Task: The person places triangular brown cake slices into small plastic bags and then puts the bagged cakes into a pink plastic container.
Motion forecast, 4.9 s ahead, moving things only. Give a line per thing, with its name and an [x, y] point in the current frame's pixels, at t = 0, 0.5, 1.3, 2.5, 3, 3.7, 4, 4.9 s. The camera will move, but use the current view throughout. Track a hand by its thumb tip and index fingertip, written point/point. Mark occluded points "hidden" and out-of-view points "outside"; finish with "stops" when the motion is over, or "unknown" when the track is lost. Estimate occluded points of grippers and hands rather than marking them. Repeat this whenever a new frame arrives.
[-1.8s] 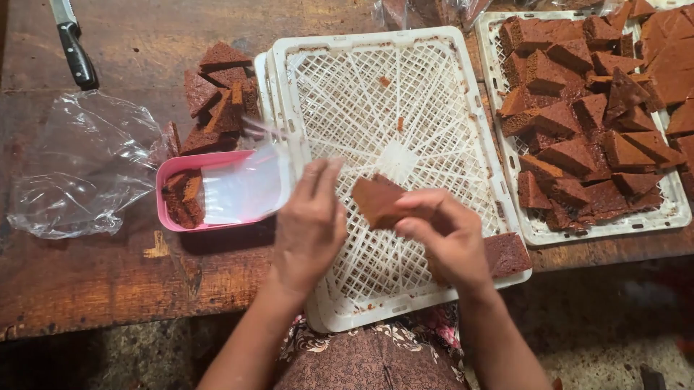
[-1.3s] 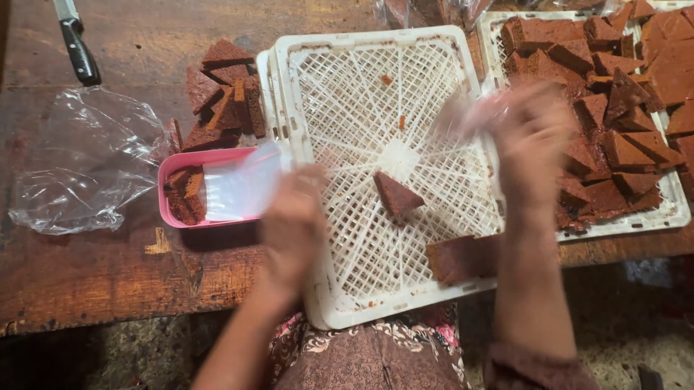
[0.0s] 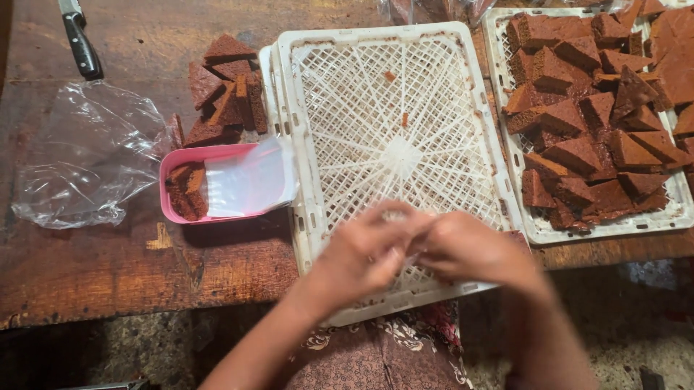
triangular brown cake slice: hidden [439, 253] [404, 206] [376, 193] hidden hidden hidden hidden
triangular brown cake slice: [509, 247] [509, 247] [509, 247] [509, 247] [509, 247] [454, 174] [413, 195] hidden
triangular brown cake slice: [488, 256] [488, 256] [488, 256] [488, 256] [488, 256] [488, 256] [468, 236] [428, 196]
left hand: [400, 247]/[433, 226] [277, 178]/[279, 176] [379, 208]/[400, 179] [344, 202]/[362, 167] [301, 172]/[275, 128] [280, 187]/[300, 167] [336, 207]/[359, 164] [273, 174]/[268, 130]
right hand: [417, 261]/[420, 264] [459, 278]/[451, 245] [391, 214]/[397, 190] [371, 209]/[383, 187] [590, 98]/[639, 61] [441, 198]/[453, 165] [444, 205]/[412, 177] [401, 178]/[438, 166]

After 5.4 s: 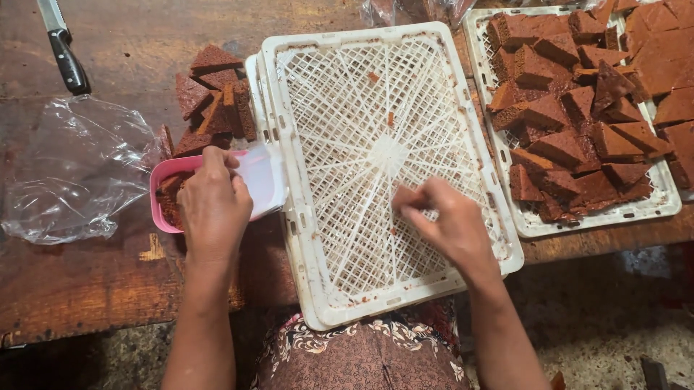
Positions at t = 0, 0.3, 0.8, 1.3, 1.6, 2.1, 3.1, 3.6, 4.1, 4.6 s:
white tray of cake slices: [569, 119] [569, 119] [569, 119] [569, 119] [569, 119] [576, 113] [562, 117] [569, 152] [459, 166] [399, 177]
triangular brown cake slice: [408, 200] [397, 192] [331, 176] hidden hidden hidden hidden hidden hidden hidden
small clear plastic bag: [252, 173] [263, 167] [358, 173] hidden hidden hidden hidden hidden hidden hidden
left hand: [231, 180]/[228, 167] [267, 172]/[271, 169] [396, 233]/[419, 203] [315, 257]/[276, 240] [312, 270]/[280, 231] [402, 246]/[400, 214] [526, 154]/[523, 147] [464, 196]/[457, 163] [356, 243]/[352, 203] [309, 254]/[290, 216]
right hand: [400, 215]/[413, 203] [403, 210]/[416, 194] [369, 212]/[361, 196] [533, 156]/[533, 147] [490, 182]/[489, 177] [511, 205]/[524, 213] [629, 238]/[611, 219] [609, 268]/[627, 243] [533, 274]/[529, 232] [472, 277]/[472, 271]

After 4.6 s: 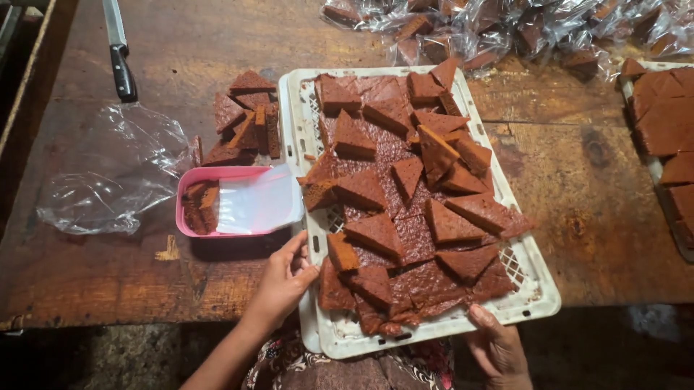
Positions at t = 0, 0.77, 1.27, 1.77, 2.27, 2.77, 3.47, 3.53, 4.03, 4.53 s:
empty white lattice tray: [297, 141] [297, 140] [315, 162] hidden hidden hidden hidden hidden hidden hidden
white tray of cake slices: [412, 206] [392, 199] [415, 198] stops
triangular brown cake slice: [319, 170] [319, 170] [319, 170] [319, 170] [339, 169] [386, 176] [430, 164] [525, 77] hidden hidden
triangular brown cake slice: hidden hidden hidden hidden hidden hidden hidden hidden [398, 127] [412, 171]
triangular brown cake slice: hidden hidden hidden hidden hidden hidden hidden hidden [377, 136] [370, 155]
small clear plastic bag: hidden hidden hidden hidden hidden [282, 180] [433, 174] [507, 75] hidden hidden
left hand: [320, 269]/[306, 231] [326, 348]/[290, 297] [327, 334]/[302, 281] [305, 345]/[304, 349] [288, 199]/[291, 183] [272, 199]/[281, 192] [380, 224]/[416, 201] [341, 203]/[364, 176] [283, 192]/[285, 188] [288, 193]/[303, 162]
right hand: [475, 312]/[474, 306] [434, 319]/[437, 318] [436, 325]/[434, 325] [433, 292]/[440, 287] [354, 177]/[345, 161] [399, 192]/[387, 177] [457, 150]/[448, 148] [487, 96]/[495, 89] [379, 145]/[395, 137] [443, 221]/[432, 191]

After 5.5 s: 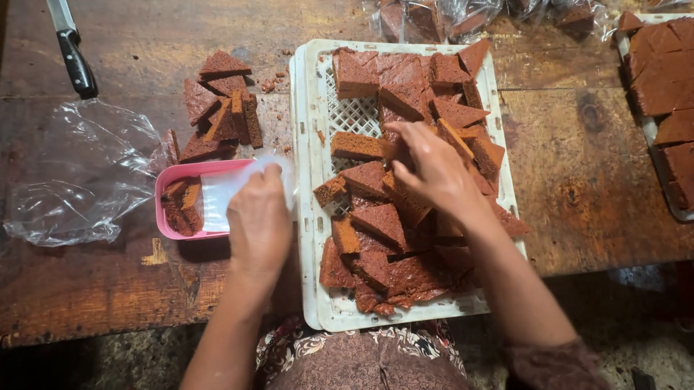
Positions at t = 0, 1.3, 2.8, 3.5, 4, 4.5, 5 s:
triangular brown cake slice: [403, 197] [408, 181] hidden hidden hidden hidden hidden
triangular brown cake slice: hidden hidden [396, 137] [432, 143] [379, 179] hidden hidden
triangular brown cake slice: hidden hidden hidden [385, 169] [385, 169] [385, 169] [438, 158]
small clear plastic bag: [266, 173] [367, 170] hidden hidden hidden hidden hidden
left hand: [276, 194]/[277, 185] [367, 213]/[386, 179] [250, 182]/[259, 186] [251, 188]/[273, 167] [377, 211]/[402, 194] [297, 170]/[252, 126] [283, 168]/[290, 159]
right hand: [403, 169]/[392, 131] [407, 194]/[425, 174] [418, 150]/[419, 119] [439, 166]/[442, 127] [399, 205]/[402, 179] [490, 75]/[521, 42] [425, 168]/[460, 137]

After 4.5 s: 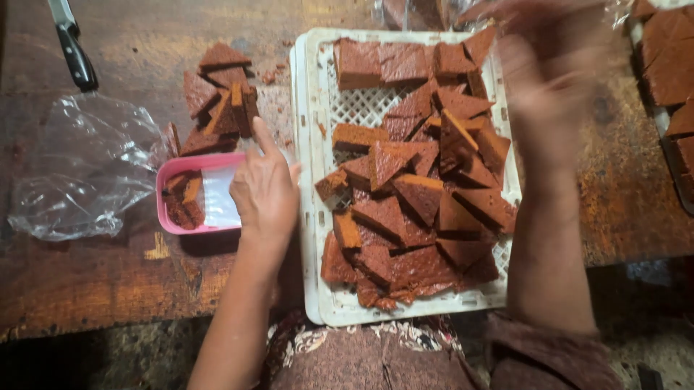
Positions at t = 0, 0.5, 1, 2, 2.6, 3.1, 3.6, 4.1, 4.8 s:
triangular brown cake slice: [388, 160] [441, 149] [392, 202] hidden hidden hidden hidden hidden hidden
triangular brown cake slice: hidden hidden hidden [390, 106] [362, 148] [561, 43] stops
triangular brown cake slice: [359, 136] [359, 136] [359, 136] [359, 136] [359, 136] [359, 136] [366, 138] [370, 179] hidden
small clear plastic bag: hidden [279, 160] [392, 201] hidden hidden hidden hidden hidden hidden
small clear plastic bag: hidden hidden hidden [255, 157] [369, 147] [557, 45] stops
left hand: [298, 162]/[251, 117] [283, 160]/[290, 151] [341, 199]/[364, 152] [264, 164]/[263, 162] [374, 195]/[394, 173] [280, 180]/[265, 136] [256, 173]/[265, 168] [341, 186]/[357, 139] [265, 185]/[268, 155]
right hand: [496, 61]/[530, 25] [428, 159]/[464, 127] [399, 218]/[399, 177] [402, 122]/[406, 105] [389, 169]/[404, 142] [384, 111]/[377, 96] [390, 147]/[375, 133] [373, 188]/[376, 160] [365, 184]/[363, 153]

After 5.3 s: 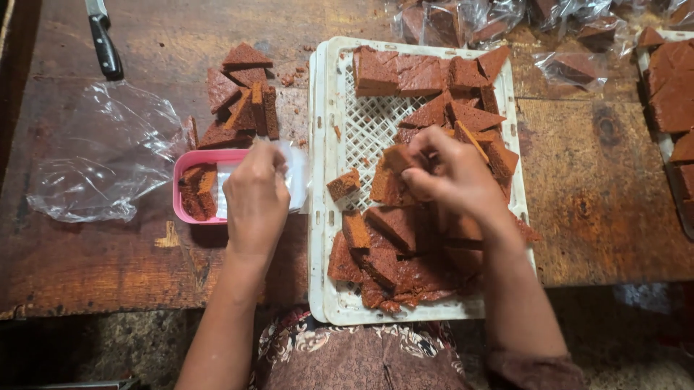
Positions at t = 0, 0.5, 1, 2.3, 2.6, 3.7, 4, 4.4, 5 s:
triangular brown cake slice: [401, 160] [431, 183] [404, 199] hidden hidden hidden hidden hidden hidden
small brown cake slice: [344, 184] [344, 184] [344, 184] [382, 185] [416, 201] hidden hidden hidden hidden
triangular brown cake slice: [470, 155] [470, 155] [470, 155] [470, 155] [470, 155] [470, 155] [498, 164] [425, 220] hidden
left hand: [277, 170]/[286, 163] [344, 188]/[365, 150] [367, 212]/[398, 158] [270, 184]/[277, 181] [293, 185]/[304, 169] [302, 180]/[278, 140] [285, 176]/[281, 176] [350, 199]/[372, 160] [307, 175]/[302, 137]
right hand: [409, 184]/[412, 158] [439, 220]/[427, 149] [408, 216]/[430, 202] [403, 216]/[395, 186] [421, 222]/[432, 190] [536, 112]/[596, 89] [466, 176]/[497, 150] [442, 236]/[444, 199] [530, 112]/[537, 74]

